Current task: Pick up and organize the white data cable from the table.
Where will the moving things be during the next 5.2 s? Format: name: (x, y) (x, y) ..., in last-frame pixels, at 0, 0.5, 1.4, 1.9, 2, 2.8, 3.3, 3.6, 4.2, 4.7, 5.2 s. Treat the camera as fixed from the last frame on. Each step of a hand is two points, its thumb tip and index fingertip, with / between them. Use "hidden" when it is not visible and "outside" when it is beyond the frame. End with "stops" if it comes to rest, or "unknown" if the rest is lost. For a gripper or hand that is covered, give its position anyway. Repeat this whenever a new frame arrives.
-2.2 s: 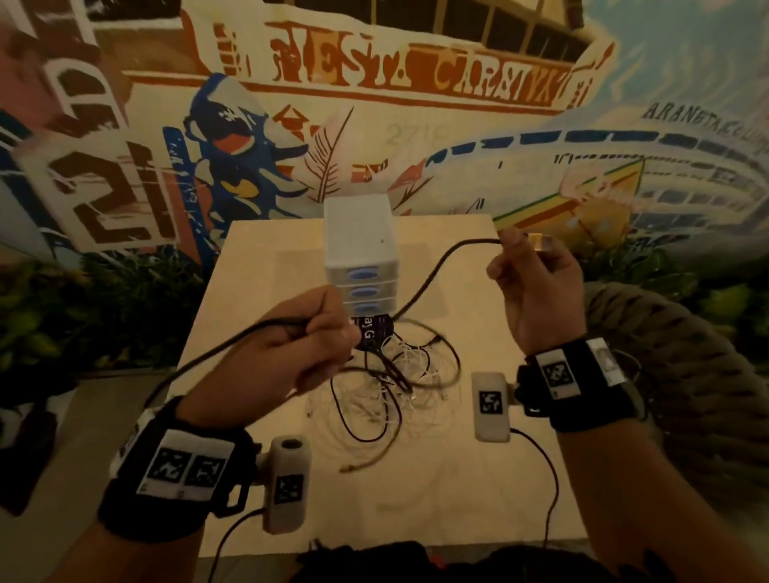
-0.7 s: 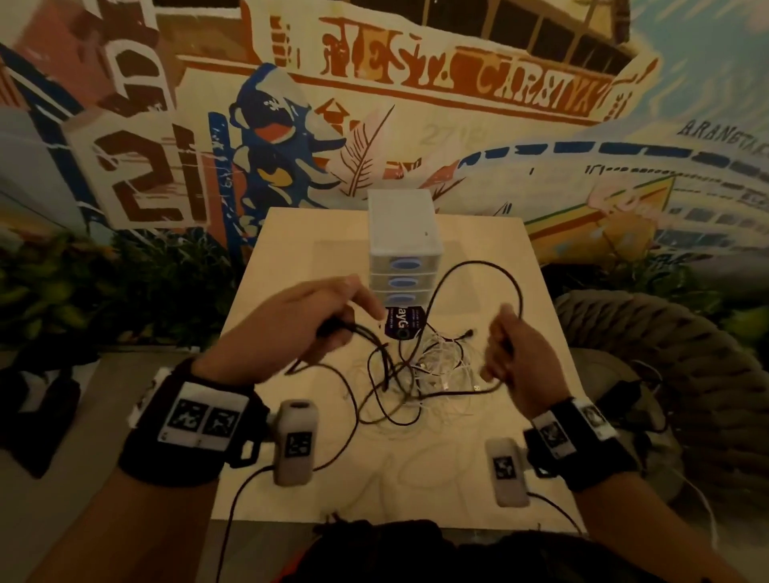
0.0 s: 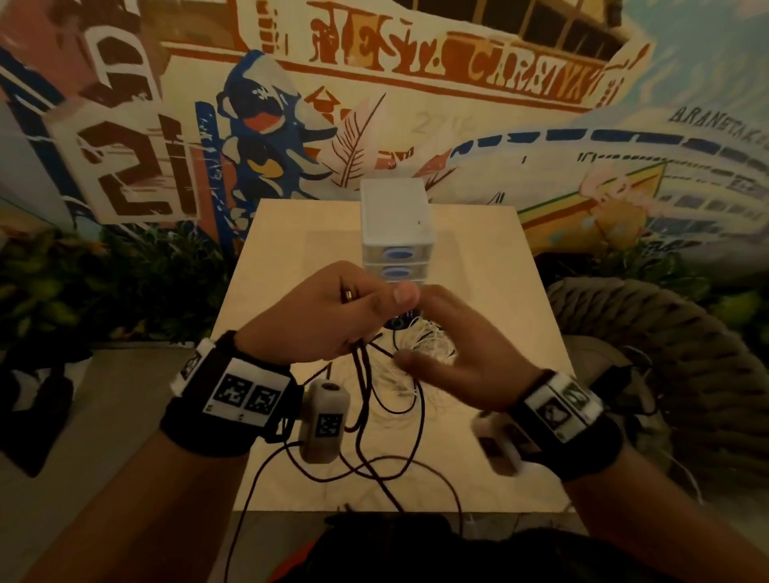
black cable with gold plug: (364, 415) (379, 408) (362, 379) (346, 404) (344, 403) (331, 435) (332, 421) (346, 429) (354, 378) (391, 383) (389, 377)
black cable with green plug: (396, 411) (396, 411) (396, 411) (396, 411) (396, 411) (396, 411) (396, 411) (396, 411) (396, 411) (396, 411) (413, 380)
left hand: (416, 276)/(368, 336) (342, 218)/(329, 302) (319, 235)/(318, 232) (325, 271)/(326, 271) (311, 270)/(313, 270) (262, 234)/(292, 189) (304, 244)/(324, 238) (316, 230)/(345, 255) (266, 219)/(288, 242) (361, 265)/(377, 286) (367, 282)/(381, 300)
right hand: (397, 351)/(389, 293) (421, 297)/(424, 322) (525, 449)/(527, 453) (418, 345)/(422, 314) (417, 343)/(424, 336) (414, 483)/(421, 494) (396, 480)/(400, 476) (348, 377)/(336, 347) (420, 457)/(422, 484) (489, 324)/(482, 311) (473, 316)/(472, 312)

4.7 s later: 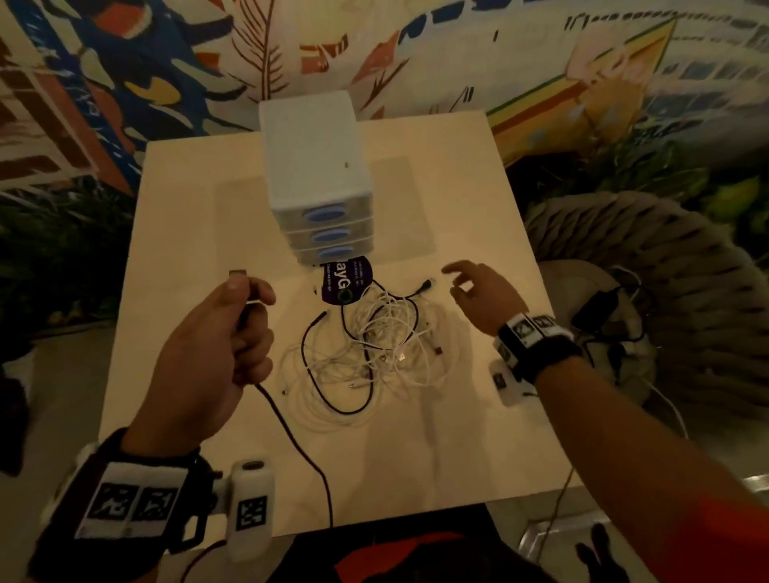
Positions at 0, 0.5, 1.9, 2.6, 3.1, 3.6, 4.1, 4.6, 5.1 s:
black cable with gold plug: (303, 453) (310, 426) (320, 443) (320, 434) (311, 417) (312, 423) (315, 424) (314, 468) (327, 471)
black cable with green plug: (369, 391) (369, 370) (369, 362) (369, 359) (369, 363) (372, 367) (372, 356) (372, 350) (374, 337)
left hand: (238, 276)/(268, 305) (265, 284)/(292, 307) (360, 276)/(363, 270) (318, 277)/(324, 272) (296, 274)/(311, 285) (296, 285)/(311, 297) (302, 293)/(316, 305) (309, 291)/(295, 289) (381, 298)/(371, 318)
right hand: (454, 289)/(445, 273) (435, 278)/(433, 273) (375, 278)/(375, 284) (413, 276)/(417, 261) (422, 312)/(407, 312) (422, 326)/(412, 304) (420, 325)/(415, 320) (410, 283)/(405, 283) (415, 282)/(406, 267)

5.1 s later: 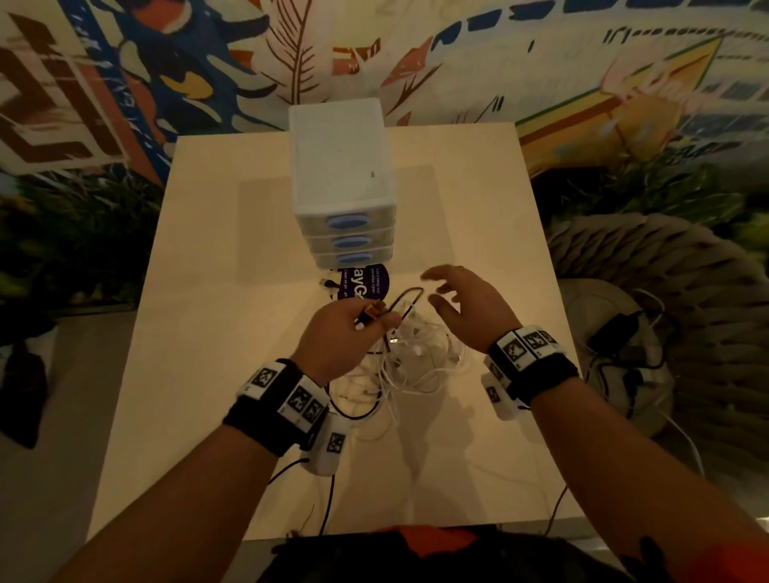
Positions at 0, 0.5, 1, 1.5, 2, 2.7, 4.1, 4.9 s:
black cable with gold plug: (332, 483) (341, 484) (335, 491) (337, 480) (335, 477) (291, 440) (293, 443) (293, 451)
black cable with green plug: (387, 349) (390, 328) (399, 310) (385, 303) (415, 292) (339, 317) (368, 315) (363, 267)
left hand: (398, 312)/(386, 331) (385, 289)/(398, 299) (403, 330)/(397, 337) (380, 296)/(382, 301) (414, 347)/(411, 312) (283, 280)/(297, 304) (301, 290)/(311, 312) (318, 302)/(315, 322)
right hand: (432, 297)/(425, 281) (390, 320)/(388, 329) (421, 270)/(404, 280) (399, 322)/(393, 322) (421, 276)/(418, 283) (413, 337)/(415, 337) (370, 309)/(376, 312) (369, 280)/(364, 281)

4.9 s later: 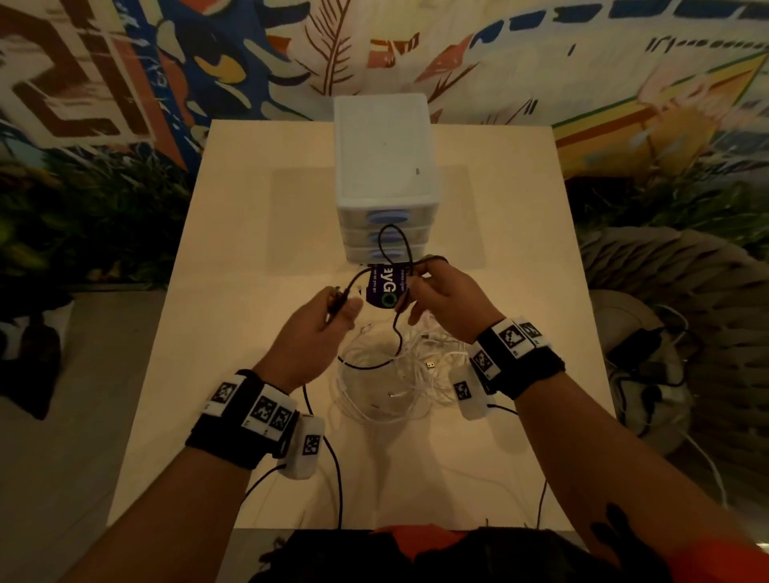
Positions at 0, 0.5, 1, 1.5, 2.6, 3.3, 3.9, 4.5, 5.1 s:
black cable with gold plug: (328, 445) (329, 458) (305, 458) (290, 447) (227, 489) outside outside outside outside
black cable with green plug: (406, 264) (409, 254) (370, 229) (334, 230) (308, 339) (366, 562) (390, 571) (411, 485) (361, 521)
left hand: (359, 297)/(354, 317) (372, 289)/(362, 298) (322, 278)/(312, 291) (317, 271)/(297, 283) (179, 252)/(205, 303) (340, 433)/(307, 473) (396, 379)/(412, 437) (161, 305)/(234, 350) (106, 274)/(152, 350)
right hand: (410, 278)/(405, 279) (381, 323)/(376, 300) (388, 315)/(388, 309) (376, 338)/(382, 339) (438, 499)/(436, 513) (452, 497)/(456, 424) (368, 473)/(371, 473) (444, 486)/(447, 520) (497, 515)/(499, 541)

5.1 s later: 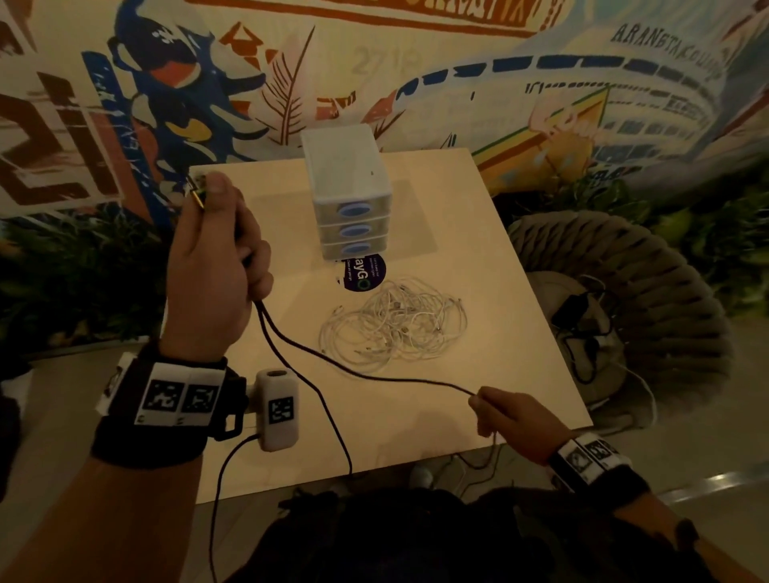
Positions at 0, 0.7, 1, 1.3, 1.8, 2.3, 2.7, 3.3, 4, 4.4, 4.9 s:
black cable with gold plug: (315, 388) (302, 404) (328, 365) (359, 338) (382, 357) (426, 307) (422, 295) (364, 334) (352, 346) (326, 368) (332, 310)
black cable with green plug: (373, 377) (306, 402) (328, 358) (359, 336) (378, 351) (419, 307) (414, 294) (359, 334) (346, 345) (324, 363) (327, 310)
white USB cable: hidden hidden hidden (426, 315) (432, 309) (437, 309) (440, 295) (413, 280) (393, 271) (409, 270) (416, 288)
left hand: (215, 176)/(242, 218) (276, 221)/(279, 280) (321, 222)/(298, 258) (351, 223)/(322, 261) (413, 268)/(386, 289) (435, 311)/(430, 307) (431, 296)/(422, 310) (375, 254)/(386, 266) (356, 254)/(371, 253) (337, 278)/(352, 284) (337, 312)/(348, 322)
right hand: (473, 398)/(480, 425) (442, 383)/(435, 385) (466, 316)/(464, 325) (437, 289)/(451, 321) (438, 297)/(442, 310) (439, 292)/(432, 302) (450, 293)/(443, 303) (456, 296)/(459, 289) (401, 267)/(395, 273) (415, 264)/(409, 275) (426, 264)/(421, 275)

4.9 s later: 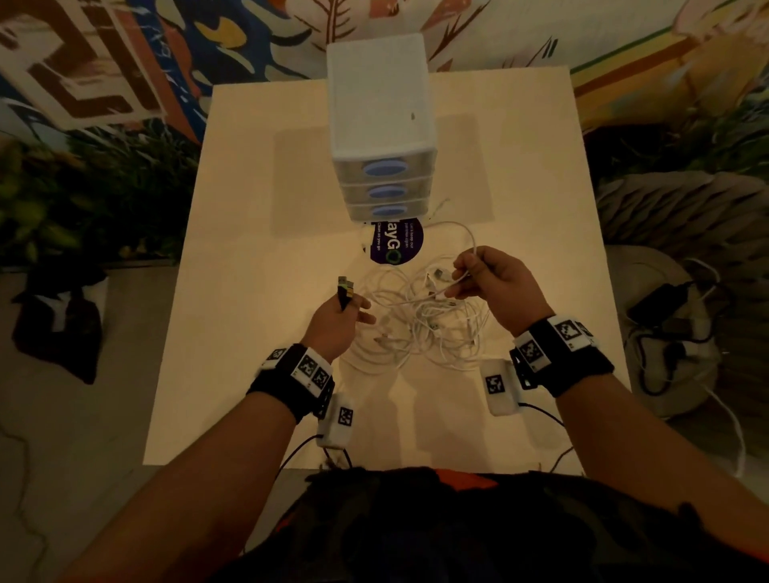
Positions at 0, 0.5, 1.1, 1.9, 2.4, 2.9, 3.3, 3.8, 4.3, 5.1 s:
black cable with gold plug: (348, 292) (343, 371) (343, 360) (336, 353) (327, 353) (319, 360) (309, 355) (288, 347) (290, 342) (263, 360)
black cable with green plug: (342, 292) (333, 365) (331, 360) (326, 353) (322, 354) (312, 357) (298, 355) (275, 351) (275, 344) (252, 361)
white USB cable: (451, 282) (420, 290) (409, 274) (390, 254) (380, 274) (393, 258) (396, 248) (366, 251) (351, 254) (337, 241)
left hand: (353, 295)/(365, 308) (370, 292)/(342, 302) (373, 292)/(341, 286) (382, 266)/(345, 272) (384, 273)/(359, 266) (375, 275)/(364, 267) (316, 265)/(295, 270) (277, 255)/(250, 264) (292, 229)/(258, 239) (292, 234)/(270, 252)
right hand: (467, 258)/(457, 272) (461, 248)/(451, 256) (449, 252)/(466, 240) (410, 260)/(410, 259) (387, 279)/(388, 280) (400, 263)/(390, 279) (455, 244)/(436, 254) (473, 257)/(480, 287) (357, 305)/(363, 271) (353, 255)/(352, 257)

